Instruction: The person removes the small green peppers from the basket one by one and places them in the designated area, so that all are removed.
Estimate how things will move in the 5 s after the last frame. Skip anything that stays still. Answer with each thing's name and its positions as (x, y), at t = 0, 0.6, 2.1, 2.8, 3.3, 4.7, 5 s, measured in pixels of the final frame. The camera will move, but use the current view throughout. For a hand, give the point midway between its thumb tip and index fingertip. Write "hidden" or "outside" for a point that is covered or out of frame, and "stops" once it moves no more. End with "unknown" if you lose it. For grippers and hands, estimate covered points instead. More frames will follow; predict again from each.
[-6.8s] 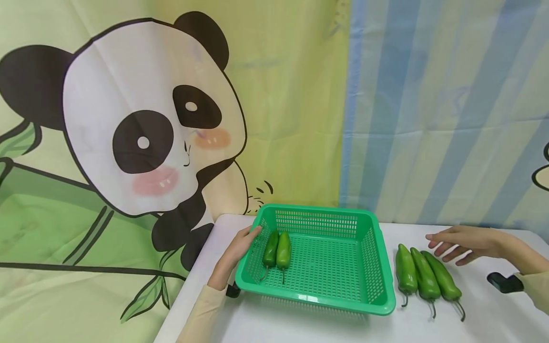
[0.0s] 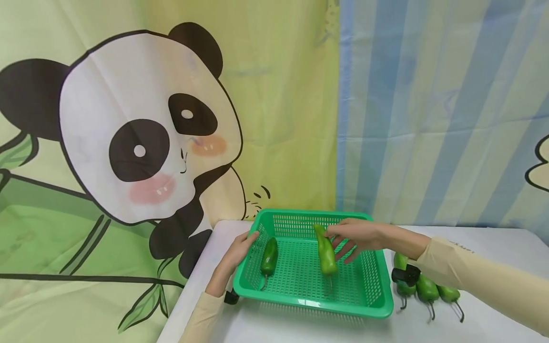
light green pepper: (326, 252) (365, 247) (458, 267) (459, 280) (460, 281) (456, 278) (456, 278)
right hand: (323, 238) (365, 234) (455, 252) (450, 266) (450, 267) (391, 219) (367, 213)

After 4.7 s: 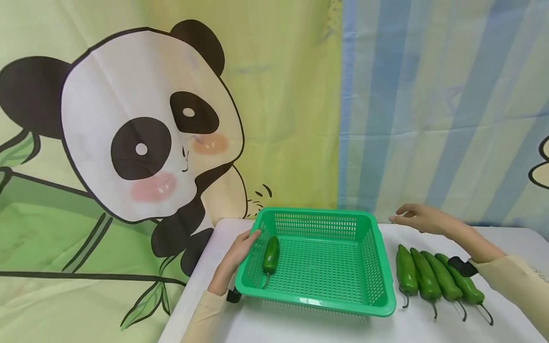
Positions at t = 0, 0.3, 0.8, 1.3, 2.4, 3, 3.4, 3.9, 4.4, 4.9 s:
dark green pepper: (271, 255) (271, 255) (271, 255) (271, 255) (271, 255) (275, 252) (279, 250) (296, 246) (328, 240) (362, 237)
right hand: (393, 218) (370, 212) (334, 217) (303, 236) (271, 248) (274, 249) (279, 247) (294, 241) (328, 232) (368, 233)

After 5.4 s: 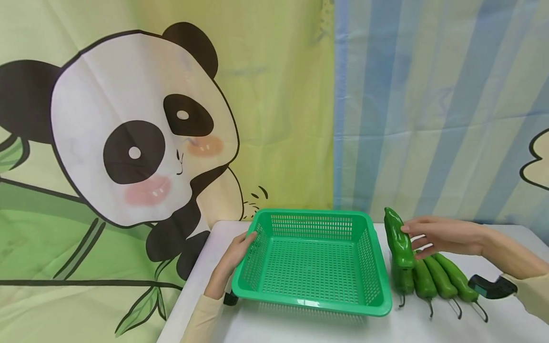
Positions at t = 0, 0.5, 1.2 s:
dark green pepper: (399, 240) (425, 238) hidden
right hand: (405, 235) (430, 229) unknown

